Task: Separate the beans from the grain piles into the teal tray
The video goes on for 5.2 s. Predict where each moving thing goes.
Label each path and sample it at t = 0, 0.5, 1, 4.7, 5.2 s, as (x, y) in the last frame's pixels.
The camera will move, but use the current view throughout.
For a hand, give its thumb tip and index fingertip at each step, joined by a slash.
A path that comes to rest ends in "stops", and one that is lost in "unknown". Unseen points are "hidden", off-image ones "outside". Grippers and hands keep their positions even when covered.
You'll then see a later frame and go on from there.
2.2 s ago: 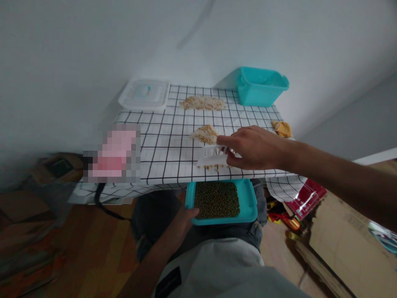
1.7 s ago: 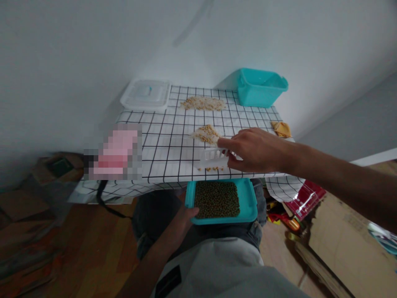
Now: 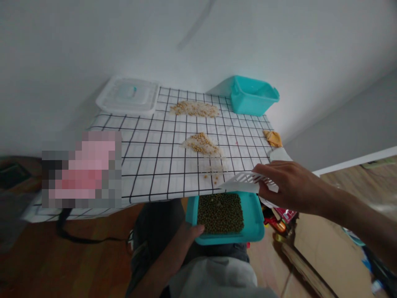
white slotted plastic scraper: (247, 183) (244, 176) (239, 182) (205, 132) (210, 134)
teal tray of green beans: (225, 216) (222, 217) hidden hidden (201, 218)
right hand: (262, 185)/(255, 178) (257, 180)/(251, 174) (254, 184)/(250, 182) (209, 127)/(206, 125) (221, 134)/(216, 129)

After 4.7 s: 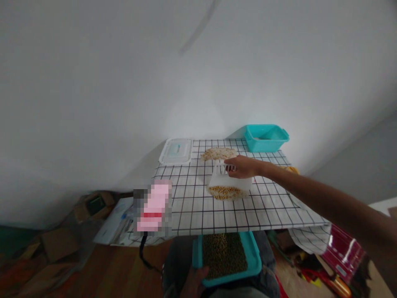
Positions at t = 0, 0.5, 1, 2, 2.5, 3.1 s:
white slotted plastic scraper: (228, 176) (232, 180) (228, 190) (216, 207) (224, 200) (233, 192)
teal tray of green beans: hidden (231, 253) (229, 253) (223, 253) (224, 251) (229, 251)
small pile of rice and yellow beans: (225, 192) (228, 200) (221, 202) (218, 209) (218, 209) (222, 200)
right hand: (231, 173)/(228, 171) (240, 180)/(236, 175) (237, 191)/(233, 185) (225, 214)/(222, 209) (242, 234)/(240, 232) (247, 192)/(243, 187)

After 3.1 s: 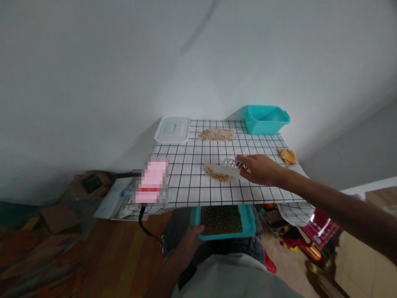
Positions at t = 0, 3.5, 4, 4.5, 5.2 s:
white slotted plastic scraper: (230, 169) (221, 176) (228, 171) (220, 171) (218, 170)
right hand: (243, 169)/(239, 165) (231, 175)/(227, 171) (237, 170)/(233, 165) (231, 171)/(228, 167) (228, 171)/(224, 167)

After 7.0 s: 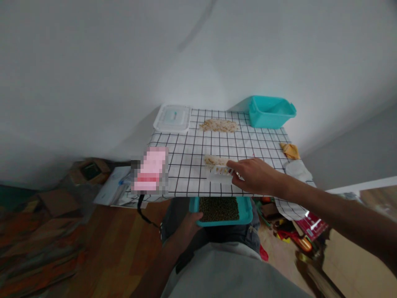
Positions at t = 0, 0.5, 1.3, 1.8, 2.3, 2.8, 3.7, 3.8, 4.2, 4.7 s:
white slotted plastic scraper: (221, 174) (226, 155) (224, 157) (222, 169) (222, 181) (234, 172) (213, 162) (215, 165) (216, 163) (217, 173)
right hand: (235, 176)/(230, 171) (231, 152)/(228, 148) (238, 156)/(229, 153) (232, 170)/(226, 164) (238, 182)/(230, 178) (248, 175)/(241, 171) (225, 161)/(220, 158) (227, 165)/(221, 161) (231, 165)/(226, 161) (232, 174)/(226, 170)

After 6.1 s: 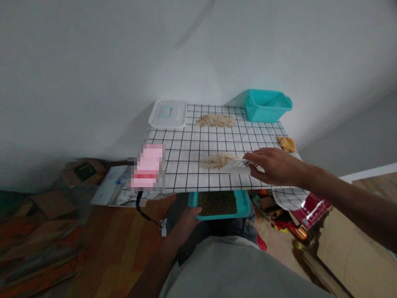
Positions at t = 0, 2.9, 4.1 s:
white slotted plastic scraper: (238, 166) (236, 152) (255, 175)
teal tray of green beans: (219, 204) (228, 205) (234, 205)
small pile of rice and yellow beans: (218, 161) (228, 157) (227, 160)
left hand: (202, 207)/(208, 203) (210, 208)/(215, 200) (215, 208)/(221, 201)
right hand: (252, 171)/(245, 168) (248, 154)/(242, 153) (267, 175)/(261, 169)

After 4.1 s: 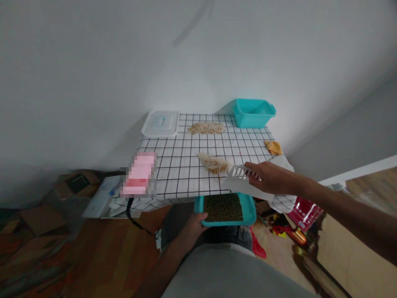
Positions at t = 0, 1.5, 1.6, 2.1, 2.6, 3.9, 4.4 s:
white slotted plastic scraper: (241, 178) (223, 167) (224, 167) (211, 172) (206, 184) (196, 145) (231, 153)
teal tray of green beans: (225, 209) (216, 208) (216, 208) (214, 208) (214, 208) hidden (215, 211)
left hand: (206, 212)/(212, 205) (197, 214)/(203, 210) (197, 214)/(202, 210) stops
right hand: (252, 177)/(247, 171) (235, 166)/(230, 163) (236, 167)/(231, 164) (224, 171)/(220, 167) (220, 182)/(216, 181) (208, 144)/(199, 143) (239, 151)/(234, 148)

